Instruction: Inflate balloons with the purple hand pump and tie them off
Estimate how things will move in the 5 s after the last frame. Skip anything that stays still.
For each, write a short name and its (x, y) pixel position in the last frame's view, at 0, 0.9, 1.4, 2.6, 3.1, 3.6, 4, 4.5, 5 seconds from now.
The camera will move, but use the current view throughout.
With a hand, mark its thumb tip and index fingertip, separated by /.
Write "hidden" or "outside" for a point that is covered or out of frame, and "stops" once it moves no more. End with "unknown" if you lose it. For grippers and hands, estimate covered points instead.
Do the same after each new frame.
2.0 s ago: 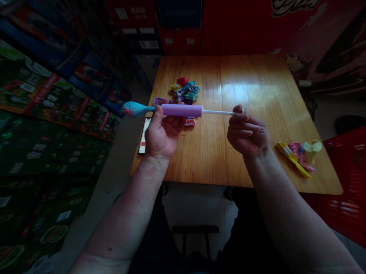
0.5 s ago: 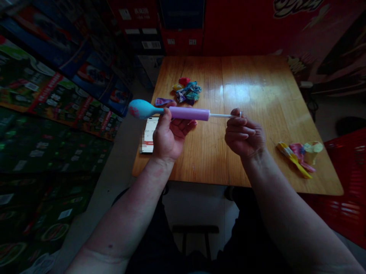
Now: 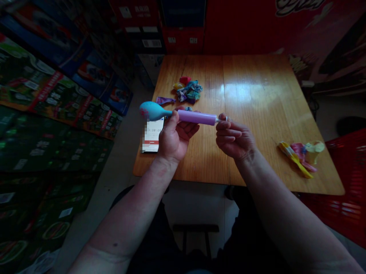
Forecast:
purple hand pump: (196, 117) (187, 112) (196, 119) (199, 118) (198, 120) (195, 117) (198, 119) stops
light blue balloon: (152, 111) (137, 107) (153, 113) (149, 109) (153, 112) (149, 111) (153, 112) stops
left hand: (172, 109)/(182, 104) (166, 107)/(175, 101) (173, 110)/(183, 106) (178, 112)/(186, 107) (174, 111)/(183, 108) (171, 108)/(180, 106) (177, 111)/(186, 108) (173, 109)/(183, 106) (177, 111)/(186, 107)
right hand: (224, 119)/(227, 115) (233, 114)/(227, 115) (224, 119)/(226, 116) (220, 122)/(222, 117) (224, 121)/(227, 118) (226, 119)/(228, 116) (223, 120)/(226, 119) (226, 118)/(227, 117) (222, 120)/(224, 119)

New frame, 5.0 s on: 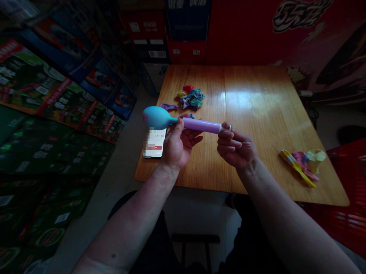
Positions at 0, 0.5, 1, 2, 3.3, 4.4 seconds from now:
purple hand pump: (201, 126) (187, 119) (199, 126) (195, 123) (200, 125) (195, 124)
light blue balloon: (157, 117) (142, 114) (156, 117) (152, 117) stops
left hand: (181, 118)/(190, 115) (168, 113)/(178, 109) (180, 117)/(189, 116) (172, 115)/(183, 111) (179, 117)/(189, 114) (172, 114)/(182, 111)
right hand: (224, 128)/(227, 127) (231, 125)/(235, 122) (223, 127)/(225, 127) (228, 126)/(230, 125) (224, 126)/(224, 126) (229, 126)/(231, 125)

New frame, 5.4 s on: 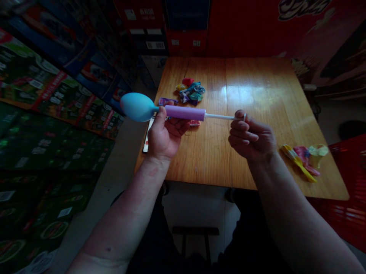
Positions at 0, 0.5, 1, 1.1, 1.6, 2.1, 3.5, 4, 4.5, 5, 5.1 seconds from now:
purple hand pump: (185, 113) (200, 121) (199, 121) (201, 119) (198, 121) (197, 120) (187, 114) (196, 120) (198, 120) (197, 120) (191, 116)
light blue balloon: (137, 107) (156, 113) (150, 109) (151, 109) (146, 110) (153, 109) (141, 108) (151, 109) (146, 109) (148, 108) (149, 111)
left hand: (166, 107)/(178, 103) (179, 112)/(189, 108) (176, 110)/(187, 106) (177, 110)/(188, 107) (172, 110)/(181, 105) (175, 109)/(185, 107) (163, 104)/(176, 100) (174, 110)/(186, 107) (175, 109)/(186, 105) (172, 109)/(183, 106) (165, 106)/(176, 102)
right hand: (236, 118)/(238, 117) (226, 121)/(227, 121) (224, 122)/(226, 122) (223, 122)/(223, 121) (227, 120)/(228, 121) (226, 119)/(226, 121) (240, 114)/(235, 119) (222, 122)/(223, 123) (224, 122)/(225, 122) (226, 120)/(226, 120) (234, 117)/(232, 117)

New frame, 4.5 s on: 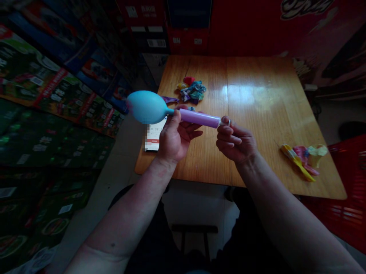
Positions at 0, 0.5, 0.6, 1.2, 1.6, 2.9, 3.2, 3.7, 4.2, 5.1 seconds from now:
purple hand pump: (199, 119) (198, 118) (192, 114) (196, 117) (200, 118) (199, 120) (199, 119) (197, 118) (196, 119) (179, 110)
light blue balloon: (147, 107) (149, 106) (150, 109) (149, 107) (149, 107) (147, 109) (153, 110) (147, 106) (148, 108) (125, 102)
left hand: (176, 107)/(187, 103) (173, 107)/(184, 104) (166, 104)/(177, 101) (169, 104)/(180, 101) (175, 106)/(187, 103) (171, 107)/(183, 102) (175, 107)/(186, 105) (173, 108)/(184, 106) (175, 110)/(186, 109) (160, 104)/(170, 100)
right hand: (225, 120)/(226, 121) (227, 118)/(227, 119) (235, 116)/(233, 116) (233, 116)/(232, 119) (227, 117)/(226, 122) (233, 118)/(232, 120) (227, 119)/(228, 120) (225, 120)/(225, 122) (221, 123)/(220, 123) (235, 114)/(233, 119)

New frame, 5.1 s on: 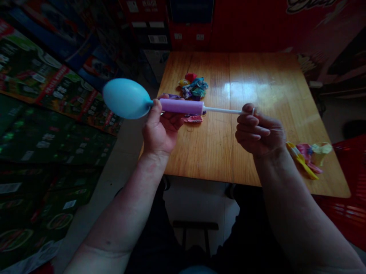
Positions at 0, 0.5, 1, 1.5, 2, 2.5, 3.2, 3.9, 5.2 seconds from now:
purple hand pump: (181, 107) (202, 116) (187, 109) (201, 117) stops
light blue balloon: (128, 98) (154, 109) (138, 103) (159, 108) (152, 102) (153, 100) (150, 104) (144, 100) (143, 97)
left hand: (162, 101)/(172, 96) (179, 105)/(189, 103) (167, 101)/(177, 98) (179, 107)/(189, 104) (182, 109)/(190, 108) (177, 105)/(187, 103) (183, 107)/(191, 106) (180, 106)/(189, 105) (178, 106)/(188, 102)
right hand: (238, 111)/(236, 115) (228, 115)/(225, 116) (237, 110)/(234, 114) (229, 116)/(230, 116) (229, 117)/(227, 117) (233, 119)/(233, 118) (230, 119)/(230, 118) stops

